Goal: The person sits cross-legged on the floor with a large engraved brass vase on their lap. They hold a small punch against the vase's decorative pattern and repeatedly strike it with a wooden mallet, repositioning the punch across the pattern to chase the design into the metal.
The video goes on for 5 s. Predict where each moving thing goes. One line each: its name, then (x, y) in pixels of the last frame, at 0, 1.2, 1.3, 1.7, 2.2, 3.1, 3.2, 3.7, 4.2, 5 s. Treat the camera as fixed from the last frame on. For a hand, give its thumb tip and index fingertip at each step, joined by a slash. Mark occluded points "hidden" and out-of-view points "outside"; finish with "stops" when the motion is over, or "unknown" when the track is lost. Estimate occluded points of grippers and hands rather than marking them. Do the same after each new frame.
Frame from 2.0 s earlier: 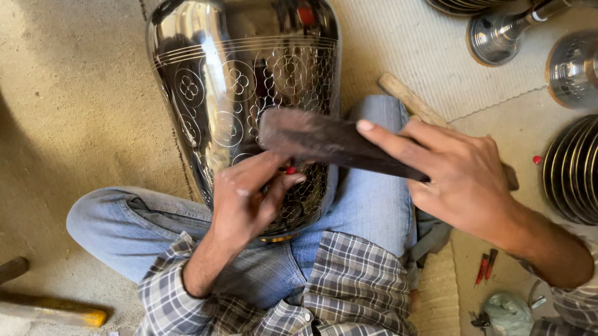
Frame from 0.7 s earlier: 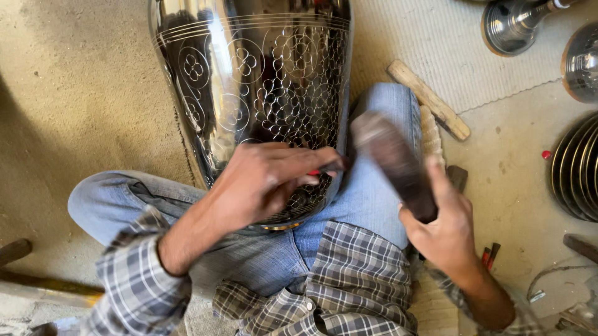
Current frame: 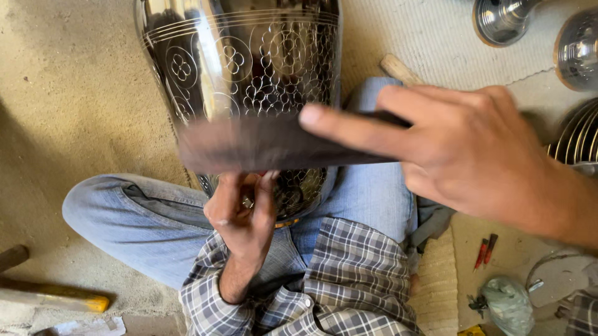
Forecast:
dark wooden mallet: (299, 142) (464, 100) (484, 87) (394, 118) (385, 176) (443, 130) (525, 159) (434, 166) (435, 167) (313, 128)
small metal punch with red band: hidden (293, 152) (293, 152) (312, 154) (332, 176) (313, 160) (312, 160) (330, 178) (307, 156) (265, 166)
left hand: (269, 169)/(258, 164) (300, 157)/(299, 128) (301, 159)/(300, 129) (304, 161)/(317, 141) (312, 178)/(354, 170) (308, 172)/(321, 142) (307, 170)/(320, 143) (303, 181)/(346, 169) (305, 164)/(319, 140) (276, 169)/(259, 152)
right hand: (399, 132)/(317, 120) (410, 176)/(444, 140) (421, 169)/(492, 115) (403, 179)/(416, 124) (387, 218)/(415, 179) (414, 181)/(485, 131) (433, 182)/(535, 136) (397, 213)/(423, 170) (396, 208)/(442, 165) (421, 161)/(345, 114)

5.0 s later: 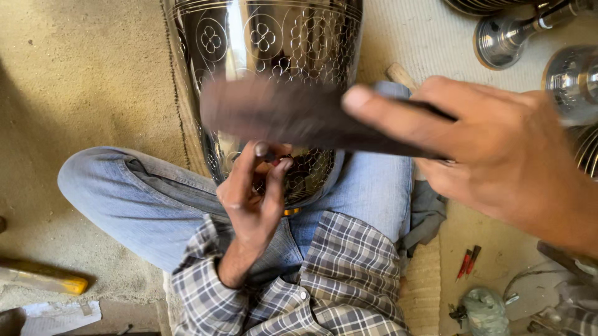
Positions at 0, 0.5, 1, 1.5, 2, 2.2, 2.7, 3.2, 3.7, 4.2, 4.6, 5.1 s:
dark wooden mallet: (327, 119) (364, 135) (438, 190) (398, 183) (461, 123) (398, 118) (310, 159) (234, 162) (306, 146) (419, 171) (394, 202) (397, 161)
small metal punch with red band: (271, 155) (284, 155) (337, 175) (329, 173) (308, 163) (294, 164) hidden hidden hidden (327, 174) (327, 189) (307, 169)
left hand: (281, 160)/(267, 140) (292, 159)/(281, 132) (325, 187)/(359, 170) (301, 176)/(347, 165) (299, 171)/(314, 148) (295, 166)/(300, 144) (274, 179)/(259, 177) (271, 190)/(244, 188) (281, 173)/(276, 167) (310, 179)/(338, 167) (310, 193)/(348, 181) (299, 176)/(317, 154)
right hand: (425, 161)/(363, 106) (424, 160)/(402, 117) (402, 219)/(427, 201) (403, 211)/(424, 182) (420, 177)/(433, 142) (405, 171)/(428, 104) (418, 164)/(325, 145) (362, 146)/(258, 132) (405, 162)/(332, 117) (416, 195)/(450, 159) (408, 220)/(416, 204) (410, 193)/(427, 146)

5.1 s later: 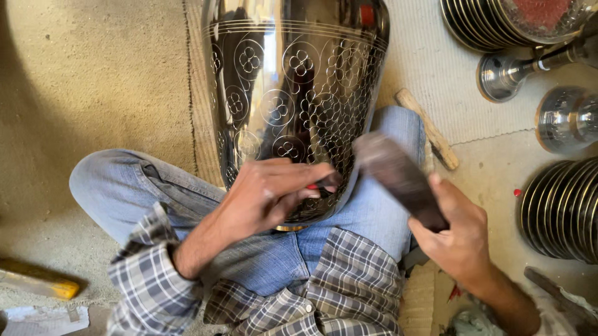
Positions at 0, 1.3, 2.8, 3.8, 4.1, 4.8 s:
dark wooden mallet: (404, 183) (357, 151) (386, 143) (188, 97) (281, 127) (356, 147)
small metal punch with red band: (318, 185) (297, 174) (297, 173) (258, 179) (268, 168) (293, 172)
left hand: (308, 191)/(330, 171) (305, 177)/(306, 160) (297, 181)/(304, 159) (273, 176)/(237, 163) (277, 172)/(254, 155) (301, 173)/(302, 160)
right hand: (413, 215)/(435, 172) (425, 193)/(375, 134) (412, 186)/(424, 128) (381, 121)/(280, 106) (399, 133)/(296, 96) (430, 176)/(387, 130)

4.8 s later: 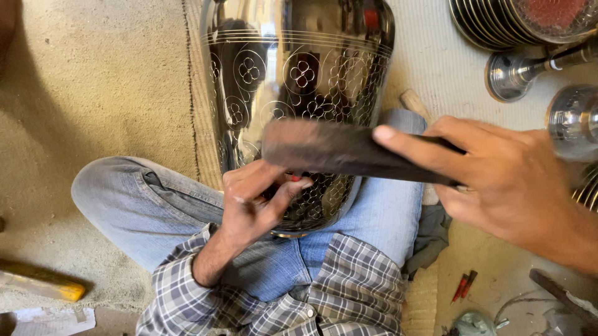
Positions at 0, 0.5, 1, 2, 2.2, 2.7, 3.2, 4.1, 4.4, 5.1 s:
dark wooden mallet: (360, 152) (404, 170) (451, 206) (404, 199) (392, 179) (316, 95) (395, 127) (475, 201) (401, 216) (476, 118)
small metal punch with red band: (295, 176) (319, 177) (331, 199) (330, 182) (286, 159) (270, 171) (310, 168) (330, 185) (337, 200) (295, 165)
left hand: (303, 177)/(305, 164) (314, 190)/(330, 164) (308, 195)/(341, 190) (304, 176)/(347, 173) (297, 171)/(282, 133) (286, 177)/(252, 158) (311, 176)/(315, 149) (310, 183)/(345, 175) (316, 194)/(360, 194) (300, 170)/(297, 143)
right hand: (435, 182)/(391, 138) (427, 207)/(435, 159) (420, 225)/(458, 195) (411, 226)/(432, 196) (418, 201)/(425, 171) (420, 164)/(412, 86) (449, 181)/(418, 123) (434, 218)/(463, 193) (409, 231)/(437, 212) (435, 177)/(489, 121)

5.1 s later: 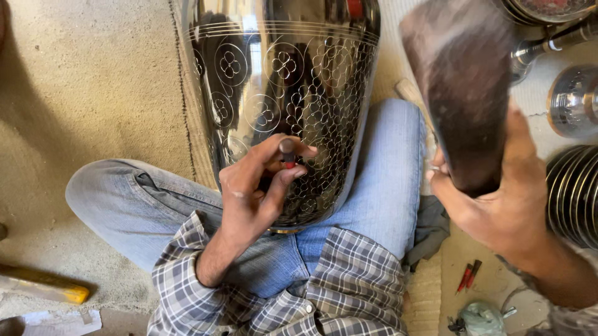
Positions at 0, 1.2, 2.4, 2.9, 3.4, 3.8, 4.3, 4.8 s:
dark wooden mallet: (467, 103) (369, 130) (487, 237) (451, 181) (530, 194) (368, 146) (273, 147) (150, 104)
small metal punch with red band: (289, 161) (300, 166) (303, 163) (287, 159) (314, 177) (293, 171) (261, 181) (244, 186)
left hand: (294, 165)/(289, 138) (304, 174)/(301, 151) (300, 175)/(316, 146) (293, 173)/(292, 137) (303, 180)/(326, 164) (294, 170)/(300, 151) (272, 178)/(252, 160) (265, 182)/(222, 178)
right hand: (430, 166)/(478, 104) (437, 170)/(407, 108) (400, 220)/(424, 214) (404, 221)/(428, 204) (444, 200)/(525, 154) (418, 172)/(390, 130) (380, 136)/(285, 121) (340, 121)/(229, 84)

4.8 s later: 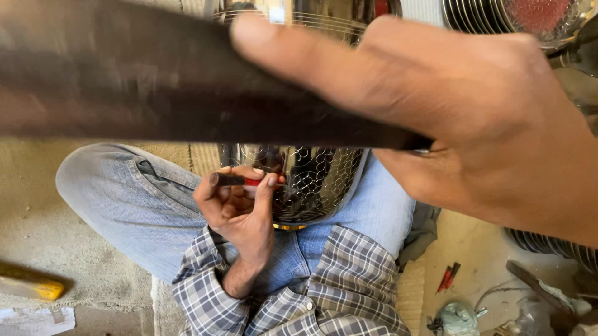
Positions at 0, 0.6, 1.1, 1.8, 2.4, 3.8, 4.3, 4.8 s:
dark wooden mallet: (187, 84) (332, 140) (394, 177) (450, 201) (437, 81) (291, 130) (263, 147) (338, 100)
small metal punch with red band: (246, 181) (277, 170) (313, 183) (331, 189) (295, 160) (259, 172) (268, 171) (278, 170)
left hand: (267, 178)/(224, 171) (282, 171)/(270, 143) (297, 188)/(328, 172) (311, 186)/(356, 180) (297, 165)/(301, 137) (276, 173)/(248, 158) (269, 180)/(235, 164) (289, 170)/(284, 150)
right hand: (369, 119)/(277, 71) (425, 174)/(359, 117) (425, 206)/(429, 166) (429, 212)/(457, 194) (430, 164)/(453, 96) (396, 119)/(297, 102) (383, 124)/(267, 118) (427, 146)/(370, 91)

